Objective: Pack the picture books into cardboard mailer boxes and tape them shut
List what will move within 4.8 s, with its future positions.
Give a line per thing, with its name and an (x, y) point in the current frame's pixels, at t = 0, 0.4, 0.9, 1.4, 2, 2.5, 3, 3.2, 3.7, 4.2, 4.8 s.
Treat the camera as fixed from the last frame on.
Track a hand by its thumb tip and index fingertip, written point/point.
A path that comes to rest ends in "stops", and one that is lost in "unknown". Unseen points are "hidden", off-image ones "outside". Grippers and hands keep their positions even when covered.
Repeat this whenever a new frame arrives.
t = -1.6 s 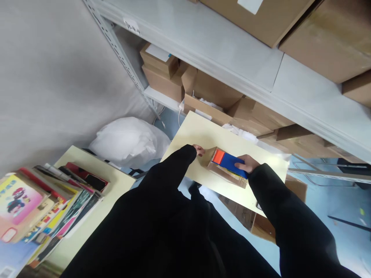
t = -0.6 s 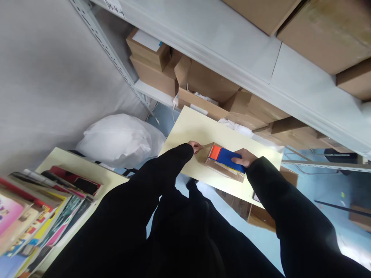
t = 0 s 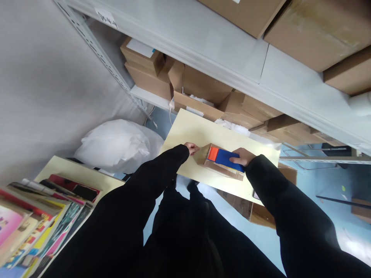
blue and orange tape dispenser: (227, 158) (233, 158) (228, 157) (230, 156) (238, 158) (243, 161) (241, 163) (240, 162) stops
left hand: (203, 149)/(199, 150) (205, 150)/(201, 151) (202, 145)/(197, 148) (199, 145)/(195, 147) (202, 146)/(197, 146) (198, 145)/(194, 145) (198, 147)/(193, 148) (199, 149)/(195, 150) (198, 153)/(196, 149) (198, 157)/(197, 152) (204, 175)/(214, 149)
right hand: (229, 161)/(233, 162) (238, 162)/(240, 164) (233, 159)/(233, 160) (235, 158)/(235, 160) (241, 160)/(242, 162) (247, 164)/(249, 166) (246, 165)/(249, 168) (245, 165)/(249, 168) (244, 166)/(248, 168) (243, 165)/(246, 168) (239, 165)/(241, 164)

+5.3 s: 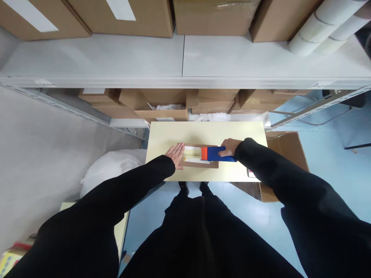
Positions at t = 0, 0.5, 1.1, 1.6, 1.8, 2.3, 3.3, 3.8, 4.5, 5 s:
blue and orange tape dispenser: (217, 154) (240, 157) (238, 158) (240, 158) (241, 158) (230, 157) (236, 140) (235, 142) stops
right hand: (219, 157)/(223, 154) (245, 159)/(249, 159) (240, 158)/(242, 158) (245, 159)/(247, 160) (244, 159)/(248, 159) (228, 156)/(234, 153) (232, 145)/(237, 145) (231, 150)/(235, 142) (217, 153)/(220, 142) (213, 143)/(212, 146)

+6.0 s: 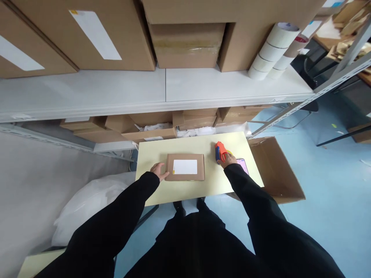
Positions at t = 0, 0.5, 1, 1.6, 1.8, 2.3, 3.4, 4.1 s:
blue and orange tape dispenser: (223, 153) (223, 162) (223, 179) (223, 184) (222, 184) (217, 185) (233, 167) (232, 155)
left hand: (167, 173)/(164, 164) (165, 133)/(163, 128) (214, 166)/(217, 161) (214, 171)/(213, 168) (212, 168)/(210, 168) (205, 170)/(205, 170) (223, 149)/(217, 154) (222, 143)/(215, 144)

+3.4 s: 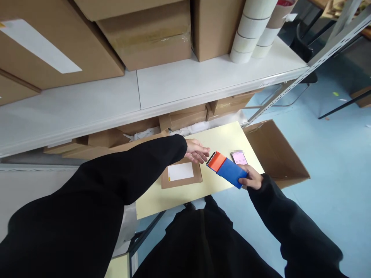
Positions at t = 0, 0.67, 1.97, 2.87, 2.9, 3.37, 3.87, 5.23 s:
blue and orange tape dispenser: (227, 169) (225, 153) (224, 164) (224, 166) (224, 166) (225, 167) (226, 169) (229, 178)
left hand: (211, 152)/(207, 157) (213, 143)/(206, 145) (196, 153)/(188, 154) unknown
right hand: (239, 182)/(237, 178) (234, 164)/(231, 162) (228, 163)/(228, 166) (228, 163)/(222, 164) (227, 164)/(222, 164) (228, 165)/(223, 166) (229, 164)/(229, 169) (230, 168)/(227, 172)

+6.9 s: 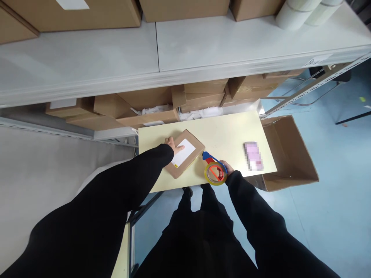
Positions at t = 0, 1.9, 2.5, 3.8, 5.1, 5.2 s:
small cardboard mailer box with white labels: (182, 154) (175, 150) (178, 151) (186, 147) (179, 151) (180, 151)
blue and orange tape dispenser: (214, 169) (215, 168) (217, 165) (216, 177) (221, 156) (220, 159)
left hand: (185, 147)/(174, 138) (176, 143)/(173, 128) (171, 156)/(179, 134) (177, 162)/(178, 134) (175, 153)/(172, 140) (175, 153)/(172, 141)
right hand: (219, 161)/(216, 166) (216, 159)/(214, 163) (219, 155)/(217, 159) (220, 169)/(217, 173) (223, 148)/(224, 153) (224, 150)/(224, 156)

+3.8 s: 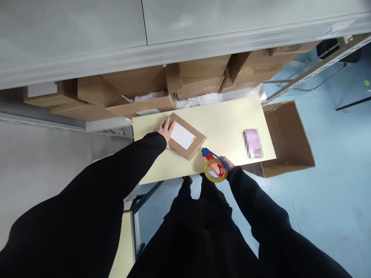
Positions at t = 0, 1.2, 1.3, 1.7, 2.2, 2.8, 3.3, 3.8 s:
small cardboard mailer box with white labels: (184, 136) (177, 141) (177, 141) (179, 142) (181, 143) (181, 146) (182, 144) (184, 142)
blue and orange tape dispenser: (215, 166) (221, 145) (220, 148) (229, 167) (215, 153) (211, 141) stops
left hand: (175, 151)/(175, 122) (172, 142)/(169, 129) (173, 143)/(169, 130) (175, 143)/(168, 131) (176, 151)/(163, 138) (170, 162)/(185, 141) unknown
right hand: (219, 157)/(216, 161) (223, 136)/(223, 142) (223, 139)/(224, 145) (230, 158)/(231, 164) (220, 146)/(218, 151) (215, 133)/(214, 137) unknown

